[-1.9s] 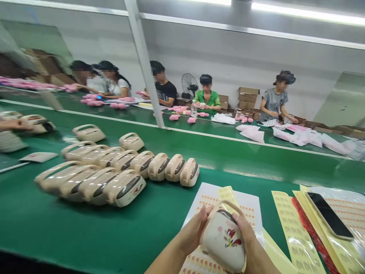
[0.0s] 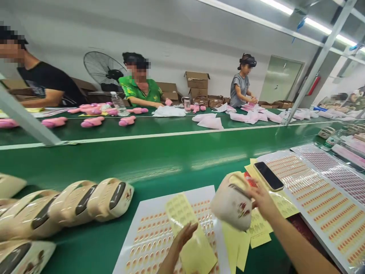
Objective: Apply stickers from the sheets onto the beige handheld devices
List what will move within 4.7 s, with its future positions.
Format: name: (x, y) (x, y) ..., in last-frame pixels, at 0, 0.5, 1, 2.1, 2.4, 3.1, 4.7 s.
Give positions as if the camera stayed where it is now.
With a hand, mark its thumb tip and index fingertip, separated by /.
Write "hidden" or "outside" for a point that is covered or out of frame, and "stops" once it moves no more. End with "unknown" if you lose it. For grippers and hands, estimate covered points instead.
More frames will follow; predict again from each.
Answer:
beige handheld device: (233, 201) (172, 233) (177, 231) (185, 229) (186, 229) outside (52, 256)
beige handheld device: (9, 185) (9, 185) (9, 185) (9, 185) (9, 185) (9, 185) (58, 142)
yellow sticker sheet: (180, 245) (187, 243) (187, 242) (168, 252) (168, 252) (168, 252) (179, 213)
right hand: (246, 189)/(249, 180) (208, 252)/(209, 251) (202, 267)/(199, 269) (191, 224)/(195, 223) (193, 217)/(196, 219) outside/(149, 252) (187, 226)/(191, 201)

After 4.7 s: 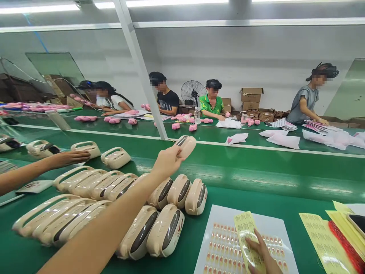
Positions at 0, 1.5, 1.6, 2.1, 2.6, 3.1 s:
beige handheld device: (184, 147) (242, 231) (242, 231) (243, 230) (262, 243) (264, 245)
yellow sticker sheet: (250, 242) outside outside outside outside outside
left hand: (182, 160)/(182, 155) (229, 221)/(240, 217) (228, 222)/(240, 217) (230, 222)/(243, 218) (254, 229)/(250, 215) (257, 233)/(249, 214)
right hand: (250, 260)/(256, 230) (265, 249)/(263, 251) (266, 256)/(264, 257) (264, 250)/(263, 253) (275, 249)/(279, 251) (269, 237)/(272, 240)

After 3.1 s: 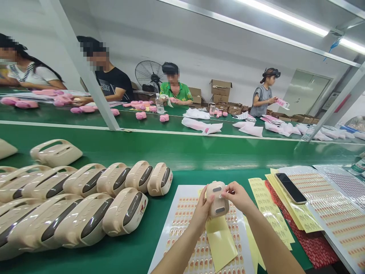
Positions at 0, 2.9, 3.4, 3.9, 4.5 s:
beige handheld device: (217, 199) (179, 179) stops
beige handheld device: (57, 153) (128, 124) (202, 192) (200, 196) (199, 199)
left hand: (213, 193)/(210, 185) (127, 134)/(119, 135) (200, 231)/(211, 225) unknown

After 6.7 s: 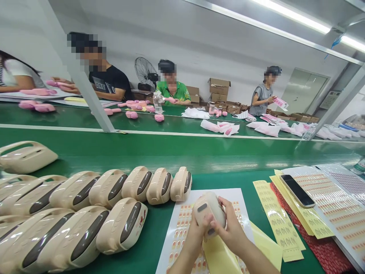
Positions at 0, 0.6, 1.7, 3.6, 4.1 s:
beige handheld device: (209, 213) (194, 245) (156, 221) stops
yellow sticker sheet: (220, 251) (220, 251) (212, 230) (224, 227) (227, 227)
left hand: (209, 211)/(207, 201) (178, 262)/(183, 228) (208, 265)/(209, 241) unknown
right hand: (213, 220)/(219, 197) (211, 263)/(210, 228) (222, 223)/(220, 211) (252, 250)/(246, 233) (222, 217)/(222, 220)

